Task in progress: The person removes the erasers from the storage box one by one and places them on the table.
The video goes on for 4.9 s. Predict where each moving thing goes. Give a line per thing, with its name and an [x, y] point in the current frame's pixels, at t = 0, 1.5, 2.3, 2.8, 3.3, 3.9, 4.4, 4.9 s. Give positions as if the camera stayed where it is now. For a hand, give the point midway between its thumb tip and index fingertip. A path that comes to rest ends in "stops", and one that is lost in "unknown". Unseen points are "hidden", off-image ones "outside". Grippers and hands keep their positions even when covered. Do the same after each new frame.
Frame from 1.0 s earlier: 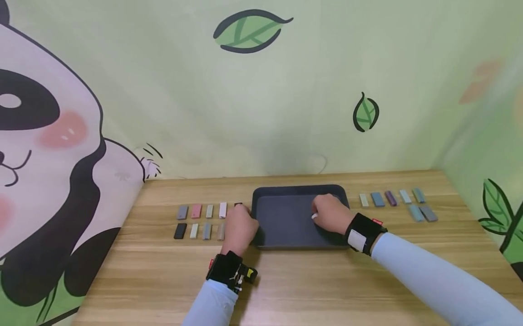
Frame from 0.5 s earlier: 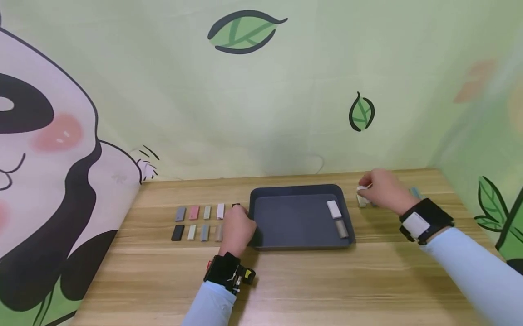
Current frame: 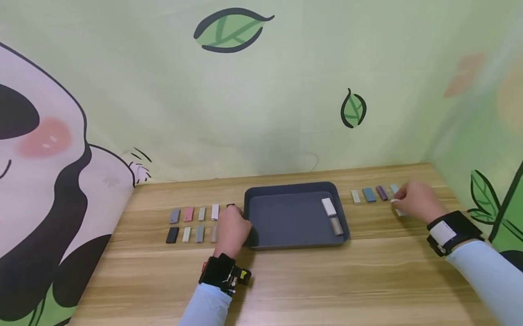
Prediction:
white eraser: [328, 206] [328, 206] hidden hidden hidden [320, 202] [359, 193] [379, 213]
right hand: [380, 198] [343, 191] [310, 201] [310, 202] [310, 202] [312, 196] [348, 187] [365, 204]

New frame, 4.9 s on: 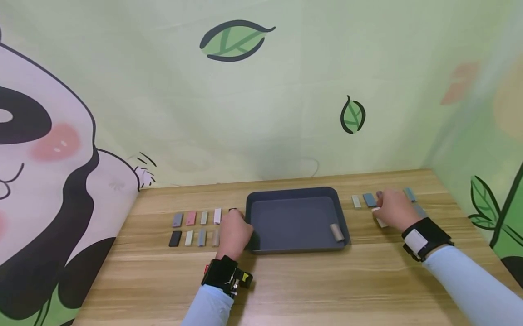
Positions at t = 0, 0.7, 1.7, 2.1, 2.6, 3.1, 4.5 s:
right hand: [365, 208] [366, 209] [310, 219] [314, 223] [316, 220] [322, 221] [351, 217]

